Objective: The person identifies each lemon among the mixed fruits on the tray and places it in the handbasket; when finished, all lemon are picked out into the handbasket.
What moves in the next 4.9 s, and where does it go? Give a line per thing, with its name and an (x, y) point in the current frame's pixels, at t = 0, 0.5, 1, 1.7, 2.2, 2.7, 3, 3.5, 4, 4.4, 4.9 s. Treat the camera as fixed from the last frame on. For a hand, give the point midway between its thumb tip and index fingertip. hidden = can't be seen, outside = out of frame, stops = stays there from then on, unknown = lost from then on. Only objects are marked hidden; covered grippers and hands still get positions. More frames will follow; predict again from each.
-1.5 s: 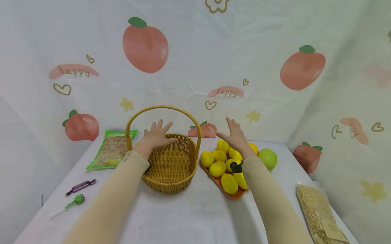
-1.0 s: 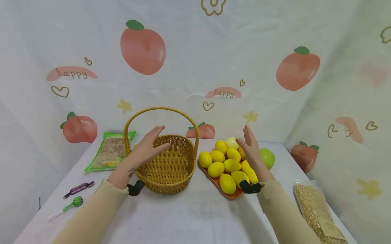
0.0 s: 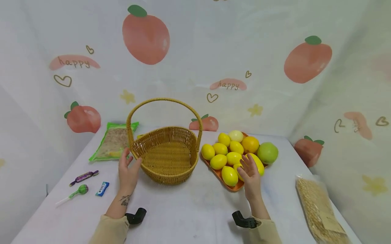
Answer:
yellow lemon: (230, 176) (230, 176) (229, 175) (230, 173) (207, 162) (169, 136) (166, 129) (152, 160) stops
right hand: (242, 161) (233, 166) (227, 170) (227, 171) (204, 158) (165, 129) (163, 123) (166, 125) (193, 150) (240, 159) (242, 168)

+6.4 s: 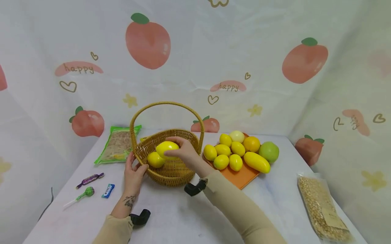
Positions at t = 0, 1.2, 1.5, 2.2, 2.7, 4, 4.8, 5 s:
yellow lemon: (167, 150) (177, 152) stops
yellow lemon: (235, 162) (235, 162) (235, 162) (235, 162) (236, 162) (189, 160) (171, 138) (172, 139)
right hand: (162, 147) (195, 147) (229, 145) (237, 157) (235, 158) (186, 156) (168, 134) (168, 134)

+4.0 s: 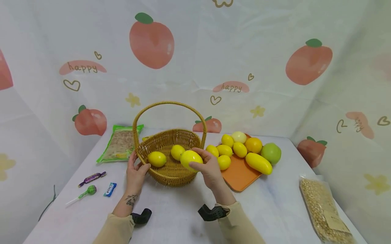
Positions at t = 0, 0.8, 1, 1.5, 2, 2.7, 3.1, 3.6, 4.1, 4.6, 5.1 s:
yellow lemon: (191, 161) (174, 138) (175, 139) (172, 162) stops
yellow lemon: (224, 162) (224, 162) (224, 162) (224, 162) (224, 162) (223, 161) (223, 161) (225, 162) (224, 166) (186, 153) (166, 132)
right hand: (188, 156) (170, 134) (171, 134) (183, 140) (218, 149) (223, 157) (222, 158) (224, 159) (221, 163) (181, 149) (160, 128)

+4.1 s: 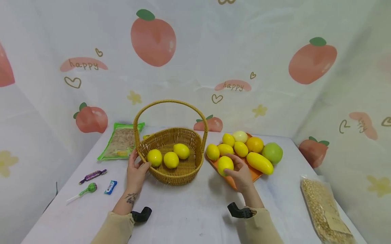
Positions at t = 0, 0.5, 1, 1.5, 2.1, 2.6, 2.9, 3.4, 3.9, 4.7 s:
yellow lemon: (225, 165) (187, 153) (167, 131) (164, 147) stops
right hand: (222, 162) (181, 148) (161, 127) (163, 127) (193, 151) (218, 153) (217, 148) (210, 145) (209, 149) (215, 151)

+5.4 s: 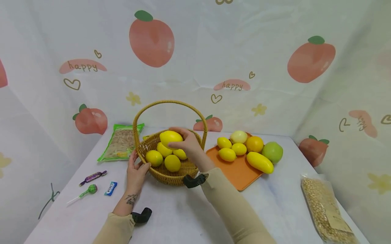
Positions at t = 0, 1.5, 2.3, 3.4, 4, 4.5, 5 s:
yellow lemon: (171, 140) (170, 152) stops
yellow lemon: (227, 155) hidden (225, 155) (226, 147) (210, 154) (191, 162) (189, 166)
right hand: (166, 137) (209, 153) (224, 152) (223, 144) (205, 153) (186, 162) (198, 155)

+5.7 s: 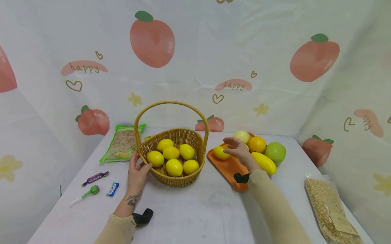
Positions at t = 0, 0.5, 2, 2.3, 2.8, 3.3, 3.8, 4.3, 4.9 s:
yellow lemon: (221, 152) (221, 152) (172, 141) (172, 132) (180, 152) stops
right hand: (222, 145) (218, 151) (168, 139) (167, 130) (166, 134) (209, 144) (239, 139) (237, 144) (233, 149)

